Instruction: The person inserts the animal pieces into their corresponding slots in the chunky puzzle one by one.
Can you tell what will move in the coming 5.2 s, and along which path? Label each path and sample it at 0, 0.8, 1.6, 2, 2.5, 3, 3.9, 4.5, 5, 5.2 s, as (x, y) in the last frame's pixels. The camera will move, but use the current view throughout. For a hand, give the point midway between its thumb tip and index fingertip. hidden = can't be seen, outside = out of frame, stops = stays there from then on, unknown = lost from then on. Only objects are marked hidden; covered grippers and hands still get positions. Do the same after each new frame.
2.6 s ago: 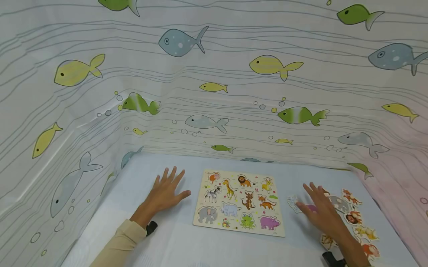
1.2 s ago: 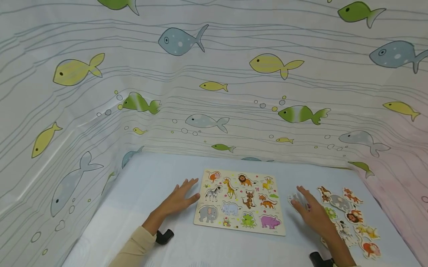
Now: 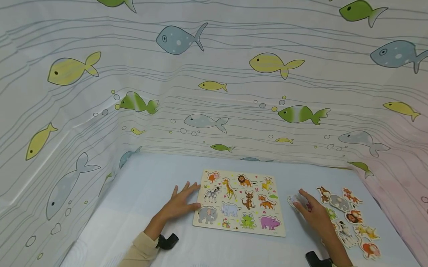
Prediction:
light blue rhino puzzle piece: (294, 202) (294, 202) (293, 201) (293, 201) (293, 202) (293, 201) (279, 199) (249, 201) (230, 206) (228, 206)
right hand: (294, 197) (292, 201) (293, 201) (293, 201) (293, 202) (293, 200) (278, 199) (247, 202) (228, 205) (226, 205)

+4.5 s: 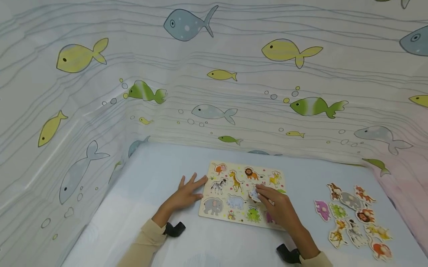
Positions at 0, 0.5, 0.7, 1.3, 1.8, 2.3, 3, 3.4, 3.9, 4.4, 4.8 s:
light blue rhino puzzle piece: (255, 195) (236, 199) (234, 200) (233, 201) (232, 201) (231, 202) (231, 202) (232, 203) (232, 202) (236, 202) (236, 202)
right hand: (253, 196) (234, 199) (232, 199) (230, 201) (228, 201) (229, 201) (228, 202) (228, 202) (228, 202) (240, 197) (289, 192)

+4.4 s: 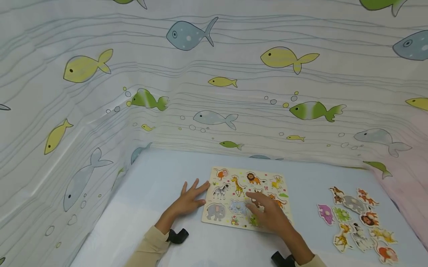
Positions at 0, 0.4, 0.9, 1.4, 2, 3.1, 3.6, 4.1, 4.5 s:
purple hippo puzzle piece: (326, 214) (326, 214) (326, 214) (326, 214) (324, 213) (324, 212) (316, 210) (300, 207) (290, 207)
right hand: (243, 201) (291, 195) (328, 204) (328, 208) (325, 213) (327, 212) (317, 209) (300, 209) (289, 208)

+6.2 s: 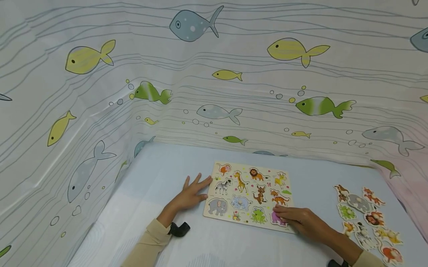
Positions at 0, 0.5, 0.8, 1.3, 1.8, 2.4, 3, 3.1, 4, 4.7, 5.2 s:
right hand: (278, 219) (278, 219) (278, 220) (278, 220) (278, 220) (278, 221) (281, 220) (284, 221) (319, 217) (347, 206) (362, 201)

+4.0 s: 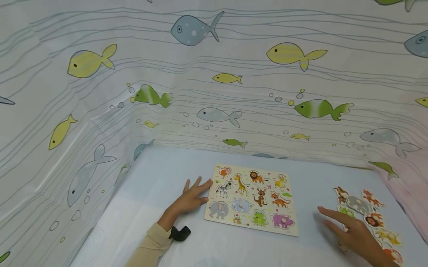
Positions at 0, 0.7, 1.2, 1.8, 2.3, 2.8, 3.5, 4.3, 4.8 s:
right hand: (320, 219) (347, 208) (362, 202) (363, 198) (357, 200) (354, 202) (353, 201) (354, 201) (352, 198)

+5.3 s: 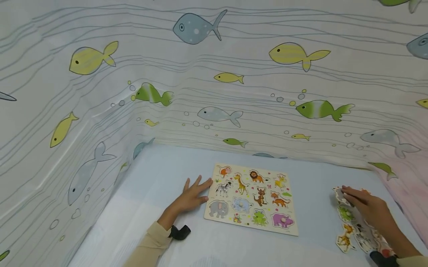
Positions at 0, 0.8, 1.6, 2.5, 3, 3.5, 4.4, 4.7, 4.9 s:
gray elephant puzzle piece: (342, 197) (315, 190) (276, 191) (247, 196) (234, 198) (223, 202) (217, 206) stops
right hand: (343, 193) (311, 187) (273, 191) (242, 195) (231, 197) (220, 200) (213, 204) stops

